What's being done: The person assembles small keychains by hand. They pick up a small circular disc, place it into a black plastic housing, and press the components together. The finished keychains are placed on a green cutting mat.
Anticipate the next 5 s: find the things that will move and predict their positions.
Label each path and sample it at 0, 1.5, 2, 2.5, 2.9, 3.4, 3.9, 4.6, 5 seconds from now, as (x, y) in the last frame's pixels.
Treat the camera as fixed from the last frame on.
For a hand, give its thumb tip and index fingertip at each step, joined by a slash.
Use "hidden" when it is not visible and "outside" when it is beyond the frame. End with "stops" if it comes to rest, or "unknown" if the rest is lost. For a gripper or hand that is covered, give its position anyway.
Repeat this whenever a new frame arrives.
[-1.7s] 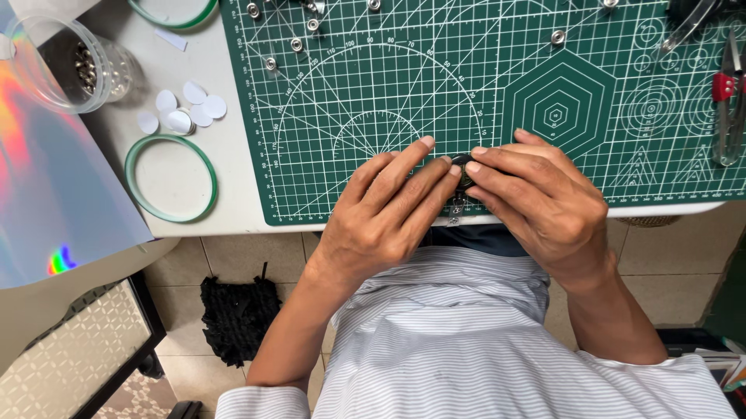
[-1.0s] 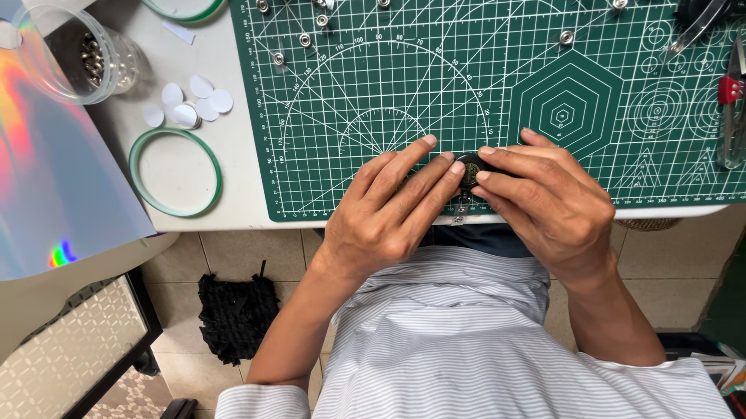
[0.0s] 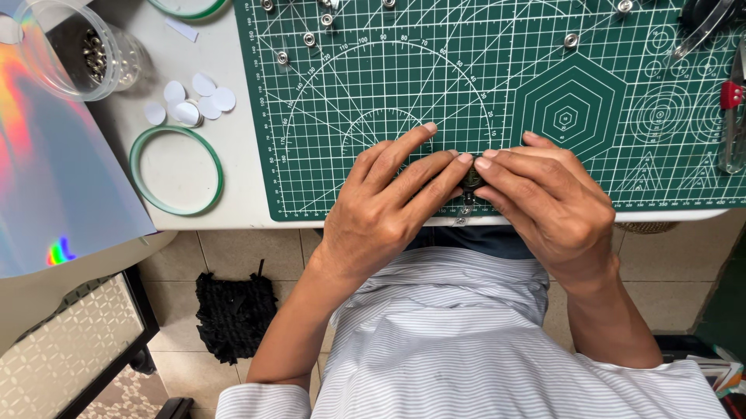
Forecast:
black badge reel with gold emblem: (473, 175) (472, 171) (471, 173) (470, 184) (479, 201) (389, 93) (341, 31) (334, 1) outside
left hand: (456, 189)/(467, 156) (452, 194)/(463, 178) (451, 188)/(466, 170) (473, 244)/(487, 212) (499, 319)/(504, 293) (392, 268)/(391, 261) (349, 192)/(324, 145) (350, 125)/(325, 64) (322, 39)/outside
right hand: (475, 188)/(479, 166) (481, 192)/(475, 183) (474, 192)/(475, 172) (495, 247)/(525, 211) (512, 309)/(553, 285) (523, 304)/(539, 284) (521, 290)/(531, 270) (523, 287)/(536, 269) (522, 272)/(535, 254)

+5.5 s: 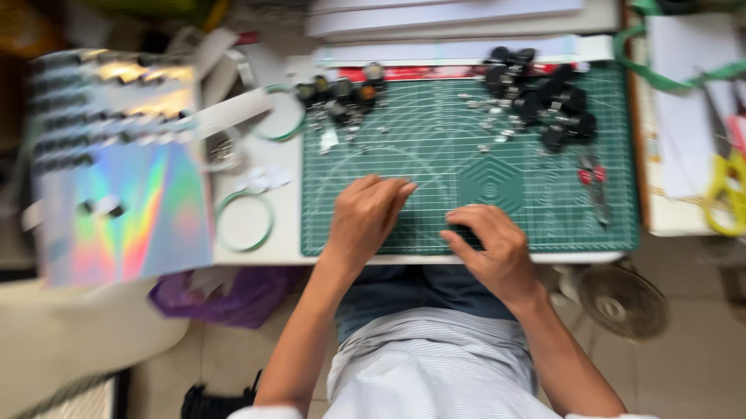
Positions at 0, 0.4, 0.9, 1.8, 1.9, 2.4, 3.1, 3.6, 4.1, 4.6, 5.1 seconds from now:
plain black badge reel with clear strap: (554, 137) (553, 136) (552, 134) (472, 203) (456, 217) (440, 231) (438, 256) (445, 308) (450, 271) (441, 248) (438, 242)
left hand: (414, 190)/(402, 192) (409, 190)/(384, 202) (405, 185)/(387, 193) (446, 222)/(449, 195) (442, 225)/(446, 197) (415, 221)/(437, 204) (426, 240)/(436, 229) (429, 284)/(435, 275) (357, 254)/(372, 263) (387, 234)/(382, 217) (403, 214)/(399, 193)
right hand: (445, 232)/(454, 220) (522, 150)/(526, 130) (529, 146)/(541, 106) (471, 214)/(485, 190) (450, 232)/(470, 205) (450, 242)/(451, 210) (440, 267)/(445, 238) (442, 315)/(444, 287) (440, 279)/(443, 249) (421, 244)/(422, 216) (425, 223)/(425, 194)

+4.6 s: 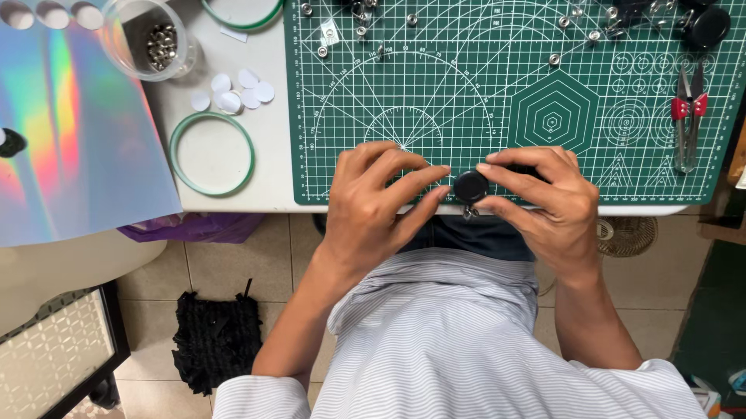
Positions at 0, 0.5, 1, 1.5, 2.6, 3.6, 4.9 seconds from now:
plain black badge reel with clear strap: (470, 186) (472, 151) (478, 133) (480, 123) (480, 124) (479, 121) (483, 130)
left hand: (442, 195)/(438, 174) (457, 165)/(455, 135) (464, 141)/(464, 111) (468, 131)/(466, 98) (469, 133)/(465, 103) (467, 132)/(465, 97) (463, 148)/(471, 109)
right hand: (477, 203)/(484, 169) (478, 172)/(485, 135) (480, 158)/(490, 125) (484, 147)/(492, 115) (485, 147)/(492, 118) (484, 145)/(493, 113) (504, 175)/(517, 146)

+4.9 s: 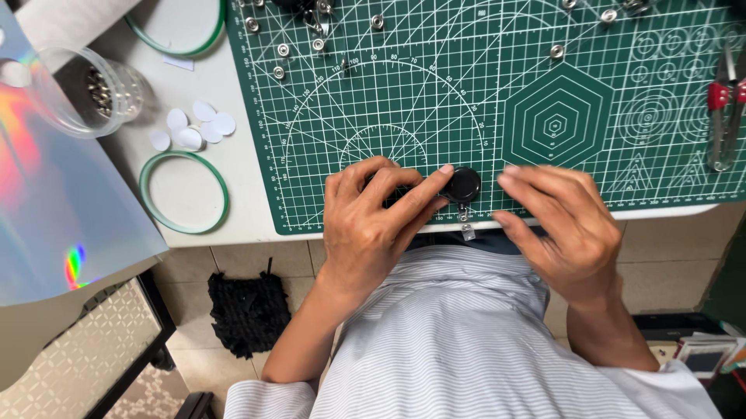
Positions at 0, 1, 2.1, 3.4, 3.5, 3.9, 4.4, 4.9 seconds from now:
plain black badge reel with clear strap: (464, 185) (467, 208) (462, 204) (458, 208) (458, 207) (460, 206) (459, 219) (461, 206)
left hand: (444, 201)/(448, 166) (466, 219)/(463, 196) (458, 218)/(451, 196) stops
right hand: (494, 213)/(507, 186) (468, 271)/(474, 260) (439, 265)/(447, 255) (445, 271)/(448, 286) (442, 268)/(454, 286) (435, 271)/(450, 282) (452, 268)/(443, 280) (446, 271)/(447, 289)

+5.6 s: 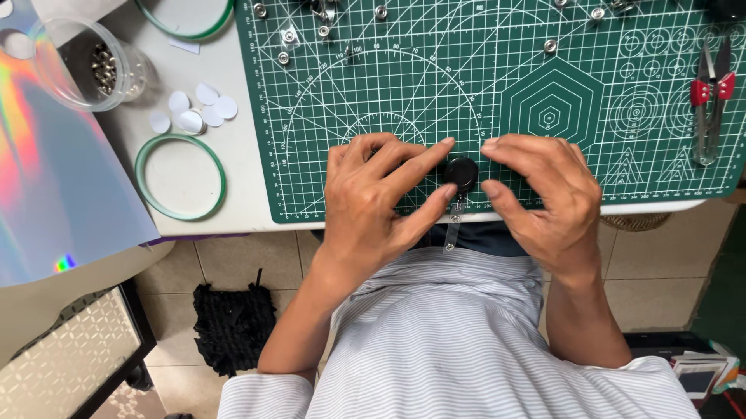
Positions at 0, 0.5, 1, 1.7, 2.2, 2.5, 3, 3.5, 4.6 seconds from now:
left hand: (454, 189)/(449, 143) (451, 194)/(446, 149) (448, 186)/(446, 152) (417, 190)/(403, 154) (72, 287)/(81, 290) outside outside outside outside
right hand: (479, 180)/(490, 150) (470, 179)/(477, 149) (471, 177)/(476, 154) (550, 159)/(572, 124) (541, 178)/(553, 143) (531, 186)/(543, 148) (534, 173)/(538, 143) (528, 177)/(537, 141) (521, 178)/(528, 148)

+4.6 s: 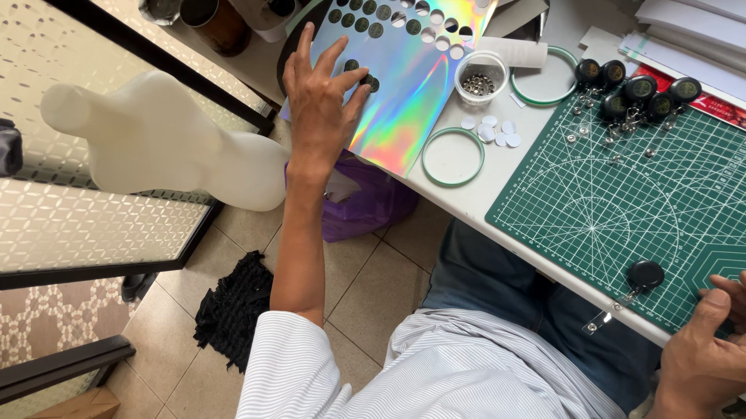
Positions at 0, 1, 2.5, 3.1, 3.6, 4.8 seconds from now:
round dark sticker disc with white backing: (365, 78) (495, 192) (657, 386) (652, 384) (643, 376) (647, 375)
left hand: (369, 90)/(365, 74) (498, 205)/(498, 192) outside/(739, 411) outside/(730, 416) outside/(737, 416) (707, 418)/(723, 406)
right hand: (711, 309)/(726, 292) outside outside (704, 418)/outside (700, 416)/outside (701, 409)/outside

